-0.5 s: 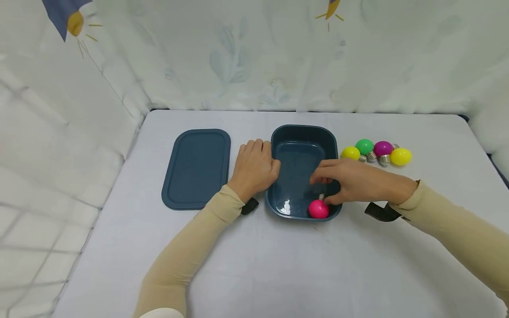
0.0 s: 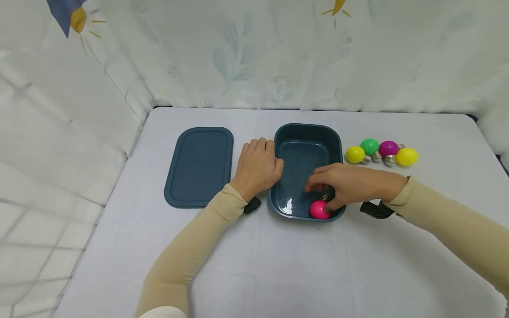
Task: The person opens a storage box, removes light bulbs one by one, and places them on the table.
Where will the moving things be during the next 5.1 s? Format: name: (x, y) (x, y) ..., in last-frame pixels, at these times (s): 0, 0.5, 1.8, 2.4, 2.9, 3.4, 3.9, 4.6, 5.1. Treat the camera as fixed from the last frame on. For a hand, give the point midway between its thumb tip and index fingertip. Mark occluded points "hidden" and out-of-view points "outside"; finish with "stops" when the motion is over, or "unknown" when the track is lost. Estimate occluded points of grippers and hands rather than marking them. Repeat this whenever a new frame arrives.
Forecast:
pink light bulb: (320, 209) (315, 208) (311, 208) (311, 202) (320, 193) (330, 191) (346, 184) (381, 163) (403, 148)
right hand: (309, 203) (305, 210) (303, 213) (301, 203) (313, 195) (324, 192) (341, 184) (377, 160) (403, 143)

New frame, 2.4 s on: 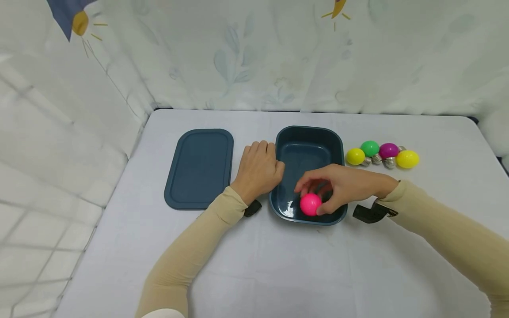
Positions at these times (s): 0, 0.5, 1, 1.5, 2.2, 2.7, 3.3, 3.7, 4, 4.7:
pink light bulb: (311, 204) (320, 195) (330, 193) (346, 186) (380, 165) (403, 150) (428, 141) (437, 138) (437, 139) (425, 146)
right hand: (301, 205) (313, 197) (324, 194) (341, 187) (377, 162) (403, 145) (429, 132) (439, 129) (437, 132) (421, 138)

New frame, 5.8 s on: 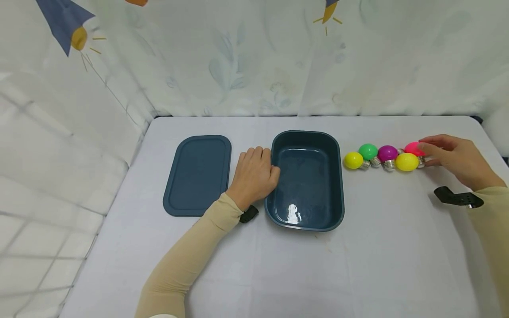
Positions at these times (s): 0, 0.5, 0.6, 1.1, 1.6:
right hand: (416, 144) (424, 140) (425, 140) (428, 139) (432, 138)

